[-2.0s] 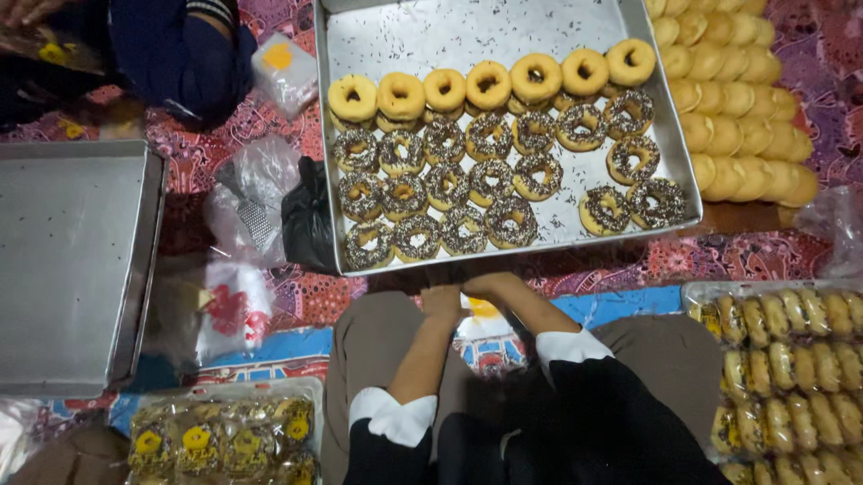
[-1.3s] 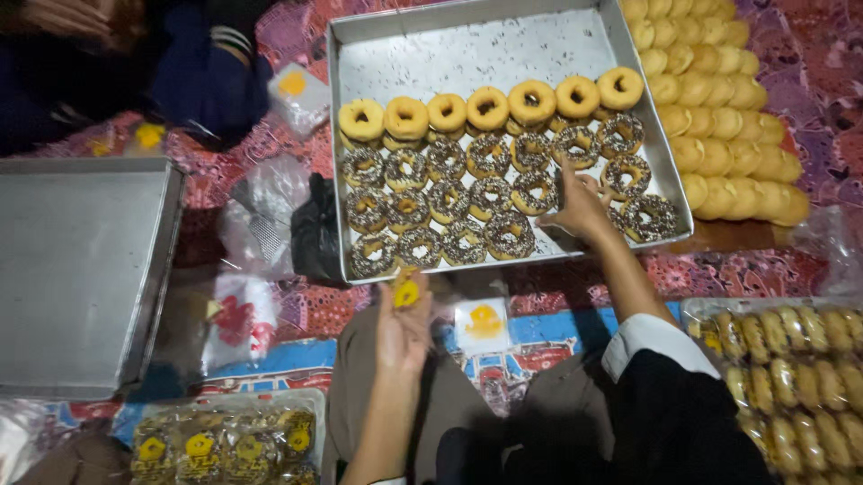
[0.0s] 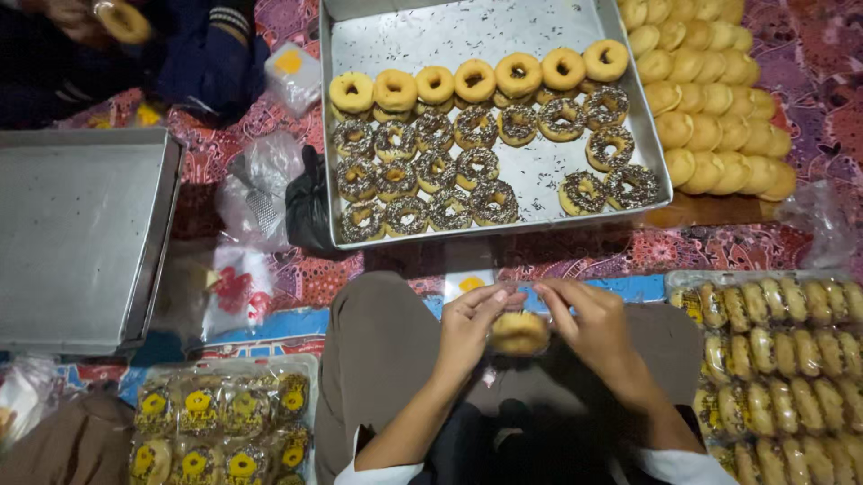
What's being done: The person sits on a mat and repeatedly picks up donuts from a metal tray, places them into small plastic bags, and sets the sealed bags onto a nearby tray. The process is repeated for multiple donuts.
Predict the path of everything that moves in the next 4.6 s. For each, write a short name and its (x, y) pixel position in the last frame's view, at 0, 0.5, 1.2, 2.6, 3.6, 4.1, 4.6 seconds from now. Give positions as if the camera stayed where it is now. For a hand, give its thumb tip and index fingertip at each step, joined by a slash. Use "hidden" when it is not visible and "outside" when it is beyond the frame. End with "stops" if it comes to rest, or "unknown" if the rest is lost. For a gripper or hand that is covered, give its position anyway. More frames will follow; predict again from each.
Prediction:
chocolate sprinkle donut: (519, 333) (459, 341) (387, 352) (537, 266) stops
chocolate sprinkle donut: (494, 203) (494, 203) (494, 203) (494, 203) (498, 203) (486, 311) (484, 285)
small clear bag with yellow logo: (519, 326) (454, 338) (382, 352) (537, 266) stops
small clear bag with yellow logo: (469, 286) (469, 286) (469, 286) (466, 304) (414, 258) (457, 266) (484, 284)
left hand: (502, 295)/(514, 284) (525, 416)/(543, 403) (365, 367)/(363, 362) (463, 299)/(436, 274) (401, 258)/(429, 252) (470, 268)/(461, 247) (489, 308)/(461, 265)
right hand: (551, 294)/(546, 279) (567, 347)/(539, 309) (417, 350)/(419, 342) (456, 284)/(461, 291) (517, 186)/(510, 190) (507, 301)/(496, 280) (505, 313)/(502, 301)

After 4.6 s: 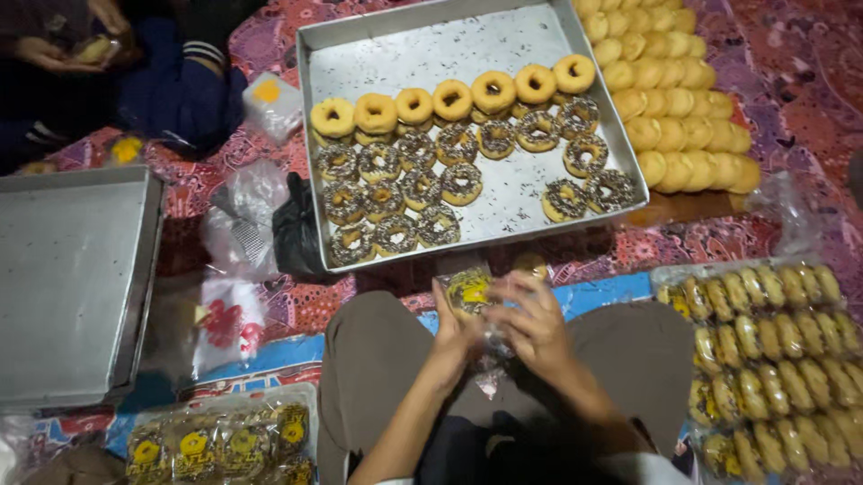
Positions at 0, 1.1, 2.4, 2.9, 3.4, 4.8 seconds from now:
chocolate sprinkle donut: (471, 295) (446, 403) (534, 259) stops
chocolate sprinkle donut: (460, 183) (460, 183) (460, 183) (460, 183) (495, 294) (494, 398)
small clear bag with yellow logo: (471, 294) (444, 402) (534, 259) stops
small clear bag with yellow logo: (455, 311) (455, 311) (459, 322) (402, 310) (417, 263) (493, 396)
left hand: (478, 317)/(447, 278) (418, 359)/(435, 364) (446, 330)/(431, 300) (375, 296)/(402, 281) (380, 264)/(411, 238) (496, 372)/(502, 371)
right hand: (494, 320)/(490, 309) (460, 347)/(440, 356) (445, 306)/(452, 301) (453, 224)/(467, 192) (485, 321)/(551, 238) (578, 300)/(578, 276)

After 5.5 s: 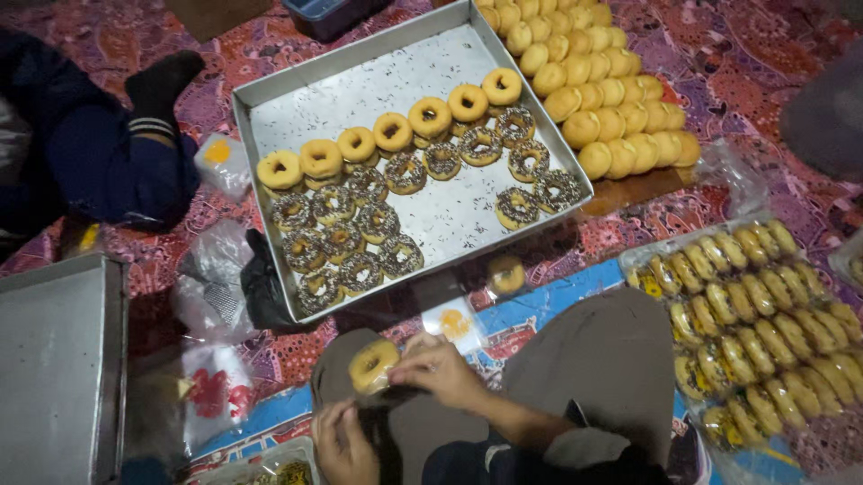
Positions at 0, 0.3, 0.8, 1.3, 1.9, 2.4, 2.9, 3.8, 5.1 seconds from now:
chocolate sprinkle donut: (374, 366) (385, 414) (507, 289) (495, 285) (791, 422) outside (765, 449) hidden hidden
chocolate sprinkle donut: (401, 256) (401, 256) (401, 256) (401, 256) (401, 256) (401, 256) (401, 256) (401, 256) (428, 343)
small clear bag with yellow logo: (374, 369) (385, 416) (508, 288) (498, 283) (793, 420) (850, 484) (769, 447) hidden hidden
small clear bag with yellow logo: (453, 325) (453, 325) (453, 325) (453, 325) (453, 325) (453, 325) (453, 325) (449, 359) (367, 332)
left hand: (347, 407)/(347, 400) (387, 439)/(388, 431) (484, 275)/(485, 272) (496, 298)/(481, 280) (357, 387)/(343, 386) unknown
right hand: (402, 382)/(398, 372) (408, 411)/(412, 390) (512, 266)/(533, 258) (493, 283)/(490, 267) (811, 428)/(799, 411) outside (745, 462)/(803, 442) (438, 352)/(446, 347) (437, 367)/(465, 292)

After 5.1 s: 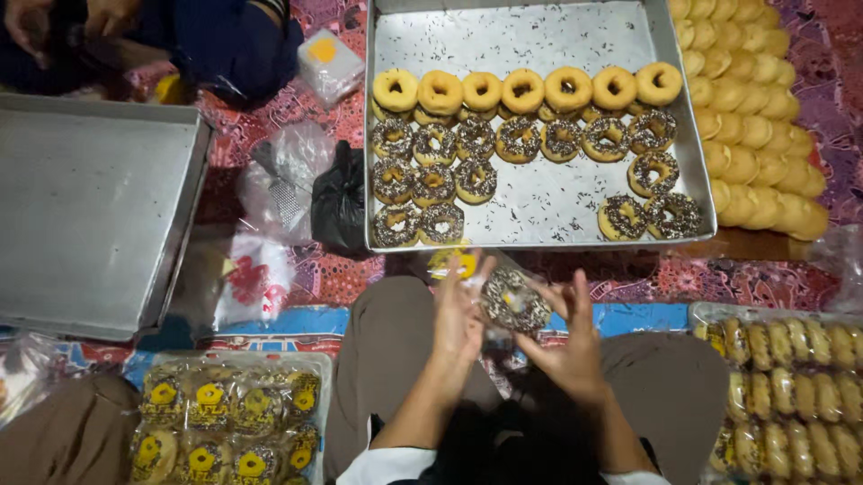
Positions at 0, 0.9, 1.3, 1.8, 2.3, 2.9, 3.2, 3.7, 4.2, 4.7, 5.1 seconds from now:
chocolate sprinkle donut: (514, 299) (546, 364) (489, 338) (434, 312) (531, 284) (556, 278) stops
chocolate sprinkle donut: (475, 181) (475, 181) (475, 181) (475, 181) (475, 181) (475, 181) (475, 181) (496, 187) (505, 294) (524, 341) (500, 396)
small clear bag with yellow logo: (456, 267) (548, 359) (490, 335) (434, 312) (531, 284) (556, 278) stops
small clear bag with yellow logo: hidden (493, 301) (493, 301) (493, 301) (493, 301) (493, 316) (457, 290) (406, 258) (482, 284) (527, 342) (507, 388)
left hand: (453, 269)/(467, 258) (531, 315)/(550, 320) (533, 413)/(529, 410) (412, 334)/(412, 333) (482, 328)/(475, 293) (486, 323)/(475, 290) (451, 291)/(466, 292) (383, 248)/(413, 232) (494, 282)/(495, 272) (516, 323)/(525, 316) (503, 373)/(508, 366)
right hand: (506, 324)/(570, 264) (571, 334)/(565, 312) (566, 381)/(557, 317) (469, 316)/(461, 313) (539, 282)/(548, 275) (485, 299)/(494, 299) (480, 363)/(467, 315) (480, 213)/(525, 141) (504, 312)/(571, 251) (542, 322)/(538, 311) (594, 311)/(599, 299)

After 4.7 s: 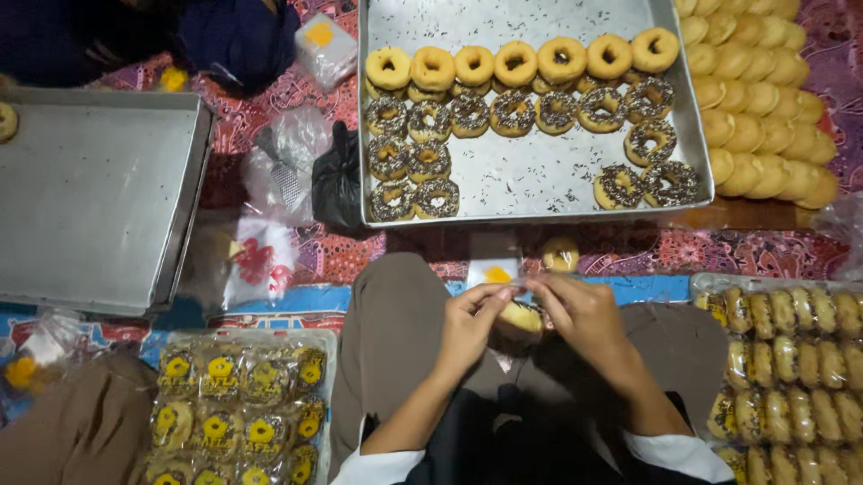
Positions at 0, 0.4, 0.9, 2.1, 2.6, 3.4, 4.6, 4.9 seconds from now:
chocolate sprinkle donut: (520, 315) (495, 364) hidden (465, 319) (399, 289) (565, 252) stops
chocolate sprinkle donut: (429, 162) (429, 162) (429, 162) (429, 162) (429, 162) (429, 162) (429, 158) (471, 235)
small clear bag with yellow logo: (520, 313) (499, 354) hidden (462, 312) (398, 290) (565, 252) stops
small clear bag with yellow logo: (495, 275) (495, 275) (495, 275) (495, 275) (495, 275) (494, 291) (360, 228) (391, 221)
left hand: (510, 294)/(519, 287) (496, 342)/(502, 336) (494, 372)/(512, 363) (436, 317)/(427, 285) (388, 311)/(386, 311) (491, 303)/(477, 265) (348, 232)/(378, 216) (379, 220)/(411, 204)
right hand: (537, 294)/(533, 284) (589, 282)/(594, 269) (581, 334)/(597, 277) (478, 276)/(464, 290) (433, 300)/(434, 300) (499, 272)/(497, 263) (417, 175)/(452, 116) (476, 257)/(530, 179)

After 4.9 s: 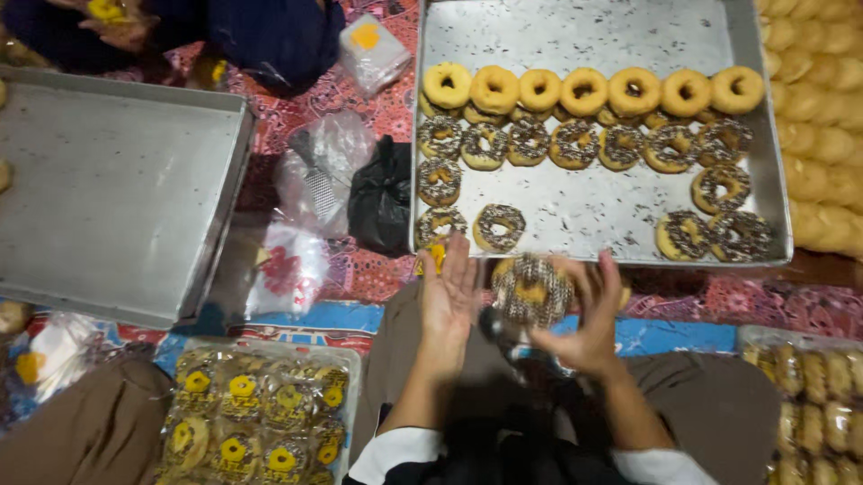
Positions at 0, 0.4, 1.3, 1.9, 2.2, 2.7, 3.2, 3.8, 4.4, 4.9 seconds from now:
chocolate sprinkle donut: (530, 291) (544, 315) (589, 411) (542, 428) (459, 311) (607, 299) (622, 294) stops
chocolate sprinkle donut: (499, 228) (499, 228) (499, 228) (499, 228) (499, 228) (499, 228) (499, 228) (499, 228) (538, 242) (546, 296)
small clear bag with yellow logo: (436, 259) (512, 294) (594, 411) (545, 426) (461, 315) (607, 299) (621, 294) stops
small clear bag with yellow logo: hidden hidden (531, 316) (531, 316) (531, 316) (531, 316) (533, 316) (520, 294) (450, 267) (563, 300)
left hand: (422, 255)/(454, 236) (521, 283)/(538, 264) (582, 373)/(585, 377) (511, 383)/(531, 369) (434, 350)/(434, 348) (519, 329)/(507, 294) (520, 336)/(499, 300) (495, 298)/(501, 298) (422, 262)/(451, 247) (539, 288)/(543, 275)
right hand: (527, 308)/(601, 237) (544, 346)/(622, 287) (604, 387)/(600, 360) (531, 412)/(521, 394) (492, 332)/(489, 329) (609, 302)/(625, 296) (540, 303)/(542, 299) (527, 355)/(522, 316) (541, 282)/(582, 193) (571, 340)/(644, 280)

